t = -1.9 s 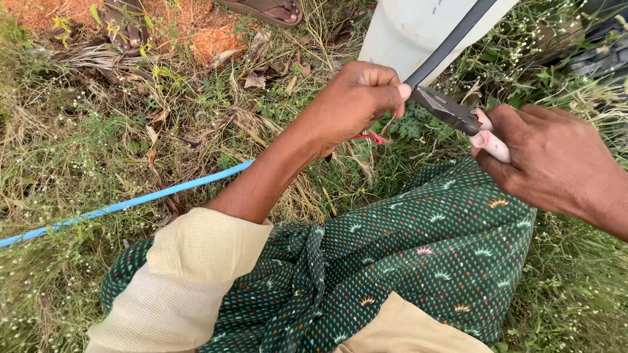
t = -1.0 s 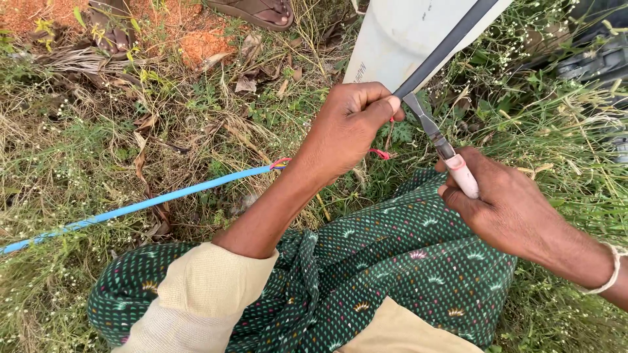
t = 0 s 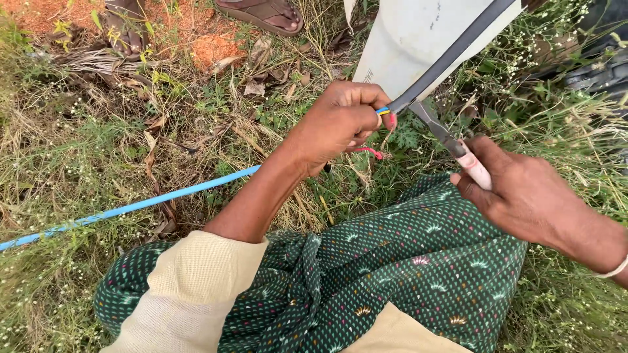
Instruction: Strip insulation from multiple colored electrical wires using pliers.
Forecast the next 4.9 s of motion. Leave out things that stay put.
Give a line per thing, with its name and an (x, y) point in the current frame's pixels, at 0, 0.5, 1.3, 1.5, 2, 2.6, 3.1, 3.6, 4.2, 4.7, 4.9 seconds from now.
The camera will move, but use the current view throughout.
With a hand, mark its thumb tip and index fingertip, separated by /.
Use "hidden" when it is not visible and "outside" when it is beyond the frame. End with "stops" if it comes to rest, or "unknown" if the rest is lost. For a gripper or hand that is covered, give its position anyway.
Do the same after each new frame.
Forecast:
pliers with pink handles: (456, 149) (426, 168) (413, 172) (422, 177) (434, 187) (442, 197) (423, 189) (457, 195) (441, 189) (441, 118) (417, 85)
black cable with colored inner wires: (442, 64) (431, 62) (428, 44) (434, 41) (441, 31) (448, 25) (451, 28) (462, 30) (462, 36) (465, 29) (462, 27)
light blue cable: (137, 205) (137, 205) (150, 193) (158, 186) (168, 178) (165, 170) (165, 188) (180, 178) (190, 178) (189, 173) (181, 174)
left hand: (379, 122)/(390, 128) (374, 110)/(373, 122) (379, 10)/(360, 55) (383, 9)/(372, 49) outside/(375, 29) outside/(368, 20) (405, 5)/(384, 45) outside/(399, 22) (404, 61)/(377, 67) (389, 80)/(393, 54) (397, 77)/(396, 73)
right hand: (463, 182)/(478, 157) (427, 202)/(416, 180) (409, 215)/(394, 202) (418, 222)/(400, 206) (428, 231)/(411, 215) (441, 244)/(424, 224) (423, 243)/(411, 215) (453, 251)/(436, 229) (440, 231)/(425, 203) (435, 156)/(414, 129) (417, 133)/(395, 96)

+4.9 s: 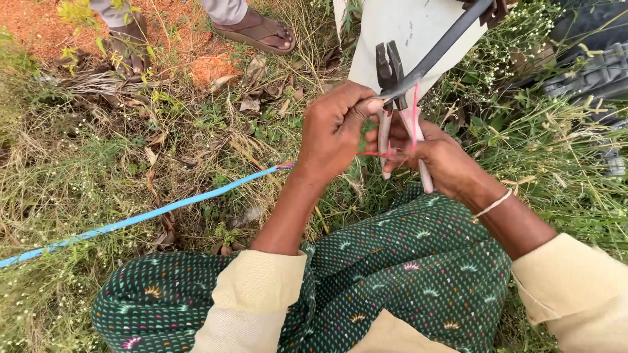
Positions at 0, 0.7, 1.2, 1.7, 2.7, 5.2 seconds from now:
pliers with pink handles: (398, 108) (421, 92) (436, 85) (413, 101) (387, 155) (469, 35)
black cable with colored inner wires: (432, 56) (419, 57) (418, 45) (415, 45) (413, 37) (397, 51)
light blue cable: (149, 214) (133, 217) (134, 215) (139, 212) (127, 216) (129, 220)
left hand: (375, 103)/(374, 99) (359, 99)/(339, 137) (350, 91)/(328, 130) (383, 93)/(369, 86) (378, 62)/(375, 59) (400, 87)/(348, 36)
right hand: (401, 153)/(379, 118) (366, 110)/(378, 87) (391, 82)/(404, 76) (384, 98)/(391, 92) (377, 171)/(371, 139) (511, 35)/outside

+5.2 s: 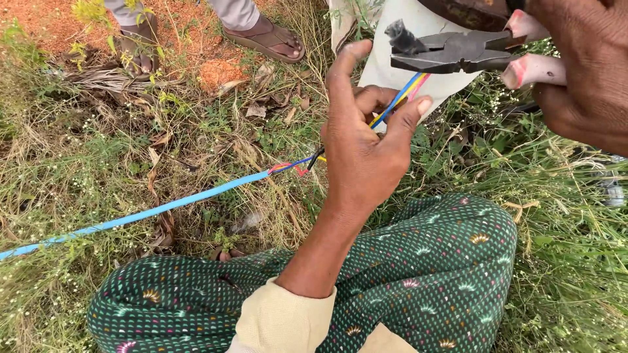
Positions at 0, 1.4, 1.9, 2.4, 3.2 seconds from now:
pliers with pink handles: (491, 53) hidden (538, 106) (563, 90) (568, 41)
black cable with colored inner wires: (422, 64) (448, 68) (448, 67) (463, 60) (456, 60)
light blue cable: (147, 213) (153, 215) (150, 217) (160, 215) (156, 211)
left hand: (422, 98)/(375, 46) (426, 85)/(436, 65) (429, 95)/(436, 73) (422, 92)/(442, 92) (422, 91)/(432, 85)

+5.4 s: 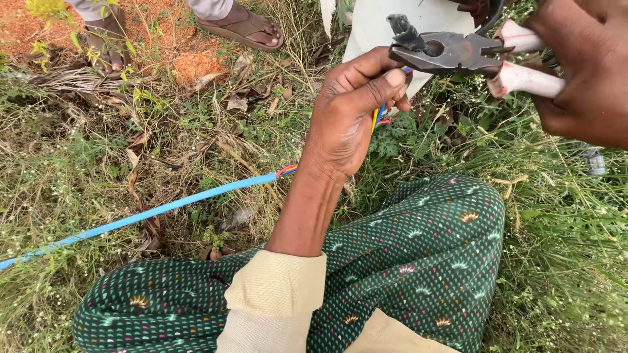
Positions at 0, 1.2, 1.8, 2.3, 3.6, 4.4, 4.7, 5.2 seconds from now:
pliers with pink handles: hidden (496, 72) (489, 78) (444, 110) (460, 99) (559, 12) (538, 38) (470, 102)
black cable with colored inner wires: (422, 51) (462, 42) (468, 51) (468, 41) (482, 54) (460, 61) (454, 53) (444, 67)
light blue cable: (149, 213) (145, 221) (154, 219) (154, 214) (152, 217) (153, 213) (144, 212) (126, 232)
left hand: (401, 76)/(414, 66) (435, 76)/(441, 62) (434, 81)/(438, 69) (404, 81)/(413, 79) (420, 104)/(428, 104) (403, 90)/(400, 88) (408, 88)/(397, 94) (413, 86)/(404, 87)

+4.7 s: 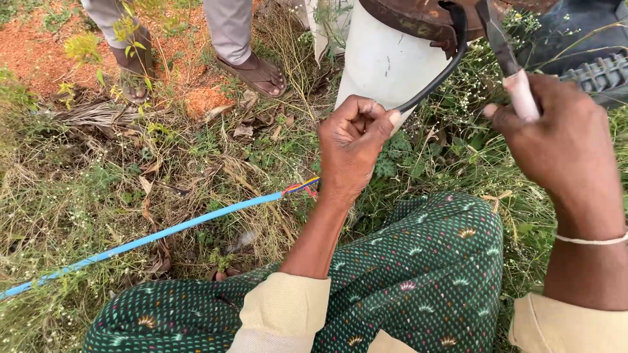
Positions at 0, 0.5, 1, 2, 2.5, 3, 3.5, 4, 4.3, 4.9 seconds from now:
pliers with pink handles: (510, 69) (451, 128) (454, 141) (446, 156) (442, 162) (450, 138) (444, 140) (445, 141) (437, 133) (441, 152)
black cable with colored inner wires: (434, 84) (425, 97) (424, 112) (443, 91) (449, 94) (466, 81) (461, 86) (459, 90) (446, 90) (422, 103)
light blue cable: (149, 238) (131, 258) (118, 283) (134, 265) (148, 256) (126, 269) (131, 271) (126, 275) (137, 269) (154, 256)
left hand: (395, 117)/(385, 122) (399, 115)/(390, 115) (398, 131)/(403, 128) (419, 123)/(419, 112) (419, 137)/(426, 119) (427, 133)/(444, 116) (421, 140)/(438, 122) (426, 137)/(441, 124) (414, 126)/(430, 110) (398, 122)/(392, 124)
right hand: (490, 111)/(512, 82) (428, 155)/(419, 147) (436, 172)/(424, 160) (436, 187)/(463, 137) (437, 179)/(469, 135) (441, 169)/(476, 122) (439, 157)/(478, 126) (440, 148)/(461, 134) (430, 148)/(442, 149) (421, 180)/(414, 161)

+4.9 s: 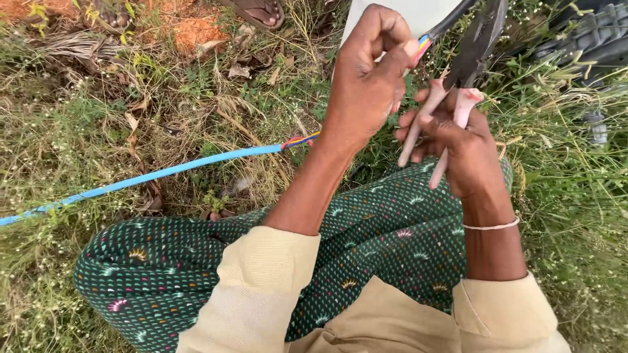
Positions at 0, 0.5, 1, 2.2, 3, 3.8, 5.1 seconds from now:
pliers with pink handles: (459, 86) (445, 101) (441, 98) (453, 101) (465, 89) (442, 125) (451, 95)
black cable with colored inner wires: (449, 20) (460, 18) (456, 16) (476, 33) (438, 57) (442, 48) (448, 47)
light blue cable: (149, 176) (152, 170) (153, 166) (132, 199) (148, 203) (160, 178) (157, 184)
left hand: (419, 43)/(411, 45) (412, 49)/(420, 36) (414, 56)/(412, 38) (426, 89)/(418, 80) (387, 93)/(407, 60) (410, 81)/(413, 87) (401, 83)/(410, 92)
right hand: (434, 117)/(429, 97) (421, 140)/(415, 108) (421, 138)/(427, 105) (456, 116)/(471, 109) (482, 111)/(487, 98) (450, 171)/(410, 145) (452, 134)/(439, 126)

